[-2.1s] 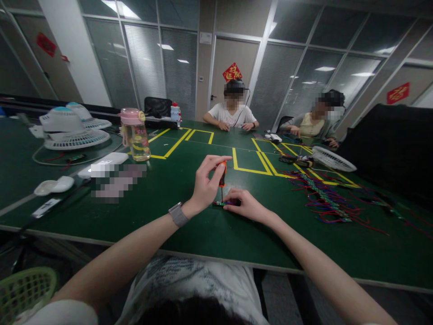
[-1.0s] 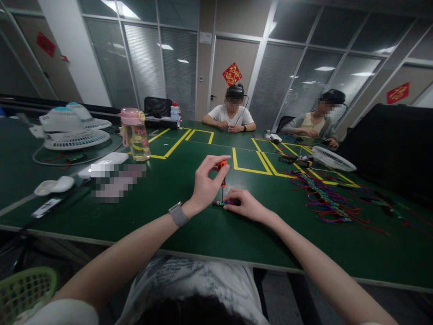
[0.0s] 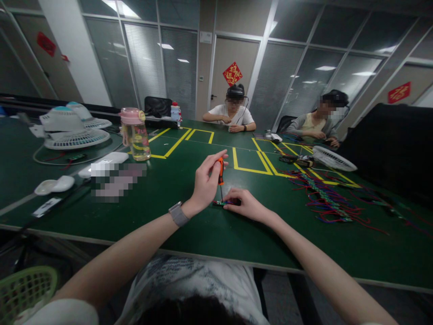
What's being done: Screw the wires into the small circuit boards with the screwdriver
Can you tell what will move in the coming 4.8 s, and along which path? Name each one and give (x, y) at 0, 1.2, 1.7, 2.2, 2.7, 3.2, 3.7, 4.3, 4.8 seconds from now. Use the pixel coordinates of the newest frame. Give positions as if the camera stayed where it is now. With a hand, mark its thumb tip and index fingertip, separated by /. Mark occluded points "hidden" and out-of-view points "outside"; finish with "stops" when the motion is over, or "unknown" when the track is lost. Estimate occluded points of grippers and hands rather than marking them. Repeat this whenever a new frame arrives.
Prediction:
left hand: (221, 163)/(229, 152) (227, 165)/(230, 157) (226, 164)/(229, 157) (231, 168)/(236, 159) (232, 170)/(235, 163) stops

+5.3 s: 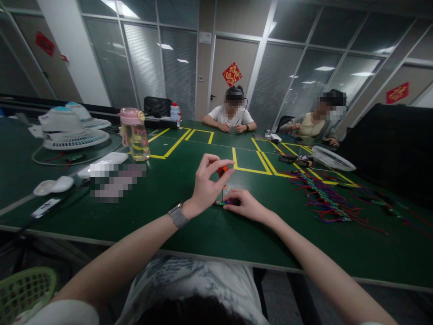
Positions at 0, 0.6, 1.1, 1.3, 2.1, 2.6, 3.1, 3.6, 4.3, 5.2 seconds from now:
left hand: (231, 169)/(234, 162) (227, 167)/(233, 162) (227, 167)/(232, 161) (222, 165)/(231, 155) (229, 168)/(232, 160) (228, 167)/(233, 159) (222, 165)/(230, 154) (223, 165)/(232, 158) (223, 165)/(232, 157) (229, 168)/(233, 160)

